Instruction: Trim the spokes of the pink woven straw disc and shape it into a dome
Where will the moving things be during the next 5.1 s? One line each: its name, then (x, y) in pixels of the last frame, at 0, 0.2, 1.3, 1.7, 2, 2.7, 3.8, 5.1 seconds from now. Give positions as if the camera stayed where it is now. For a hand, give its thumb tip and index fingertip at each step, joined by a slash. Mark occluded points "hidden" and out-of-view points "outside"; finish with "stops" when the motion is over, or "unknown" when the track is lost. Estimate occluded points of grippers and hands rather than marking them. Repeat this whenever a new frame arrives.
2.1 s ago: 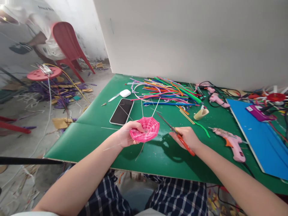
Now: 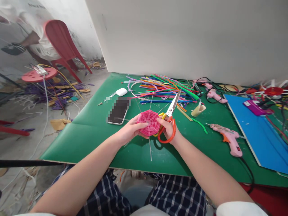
pink woven straw disc with white spokes: (149, 124) (154, 117) (142, 116) (135, 113) (133, 113) (139, 117) (145, 122) (143, 120)
scissors with orange and yellow handles: (168, 117) (172, 116) (177, 113) (172, 115) (164, 116) (162, 118) (165, 124) hidden
left hand: (149, 123)/(152, 114) (146, 125)/(152, 110) (144, 117)/(144, 115) (137, 114)/(137, 111) (136, 113)/(136, 110) (140, 116)/(141, 112) (146, 122)/(148, 114) (144, 122)/(144, 107)
right hand: (157, 118)/(157, 119) (161, 115)/(161, 117) (168, 114)/(164, 112) (161, 118)/(164, 111) (157, 120)/(167, 121) (158, 122)/(163, 119) (155, 126)/(162, 126) unknown

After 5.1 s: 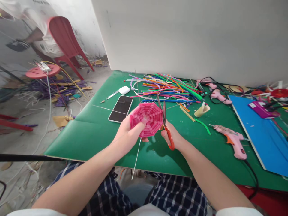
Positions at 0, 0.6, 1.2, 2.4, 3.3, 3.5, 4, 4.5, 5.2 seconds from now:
left hand: (148, 121)/(148, 106) (148, 121)/(149, 110) (148, 122)/(150, 109) (146, 121)/(148, 112) (147, 120)/(149, 108) (147, 120)/(149, 108) (146, 121)/(147, 111) (146, 121)/(148, 110) (145, 122)/(149, 115)

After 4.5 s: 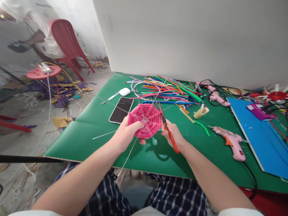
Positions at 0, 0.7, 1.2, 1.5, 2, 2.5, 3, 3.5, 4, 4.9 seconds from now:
pink woven straw disc with white spokes: (145, 121) (145, 121) (145, 119) (145, 118) (146, 119) (146, 120) (152, 121) (158, 122) (152, 122) (136, 112)
scissors with orange and yellow handles: (166, 124) (166, 123) (169, 121) (173, 119) (177, 115) (175, 117) (175, 116) (174, 117) (171, 120) (165, 120)
left hand: (147, 123)/(149, 112) (146, 124)/(150, 116) (146, 122)/(148, 120) (146, 121)/(148, 117) (147, 122)/(149, 119) (147, 122)/(149, 118) (148, 128)/(155, 117) (148, 130)/(158, 113) (152, 122)/(154, 121) (137, 113)/(137, 117)
right hand: (159, 130)/(163, 130) (158, 129)/(163, 129) (163, 125)/(163, 125) (165, 125)/(165, 124) (177, 114)/(173, 126) (171, 115)/(170, 125) (165, 117)/(166, 124) (163, 119)/(162, 122) (161, 123)/(159, 127) (156, 126)/(162, 118)

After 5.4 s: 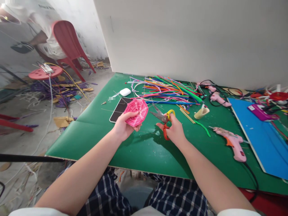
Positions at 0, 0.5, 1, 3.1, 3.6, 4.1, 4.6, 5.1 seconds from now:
pink woven straw disc with white spokes: (137, 113) (141, 116) stops
left hand: (139, 114)/(138, 118) (143, 117)/(146, 111) (144, 117)/(147, 108) (147, 122)/(147, 118) (147, 122)/(146, 120) stops

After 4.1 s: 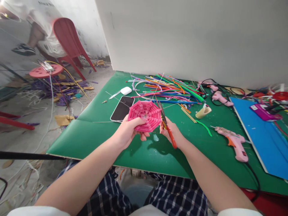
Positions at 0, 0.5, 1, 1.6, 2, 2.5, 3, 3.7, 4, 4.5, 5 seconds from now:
left hand: (148, 121)/(148, 119) (147, 121)/(147, 117) (147, 120)/(147, 119) (147, 120)/(147, 119) (147, 120)/(147, 119) (147, 121)/(147, 117) (148, 123)/(149, 119) (149, 124)/(149, 124) (146, 123)/(146, 126) (144, 123)/(145, 124) (144, 123)/(145, 122)
right hand: (158, 129)/(160, 127) (159, 129)/(161, 127) (159, 131)/(158, 126) (160, 132)/(157, 124) (160, 132)/(156, 124) (159, 130)/(159, 126) (158, 127)/(164, 130) (158, 125)/(164, 131) (159, 125)/(163, 130) (158, 126)/(164, 131) (160, 125)/(167, 132)

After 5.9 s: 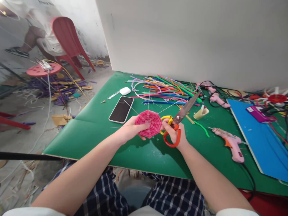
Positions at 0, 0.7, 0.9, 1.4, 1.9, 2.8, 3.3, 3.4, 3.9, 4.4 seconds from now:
scissors with orange and yellow handles: (176, 122) (178, 125) (176, 125) (176, 130) (170, 130) stops

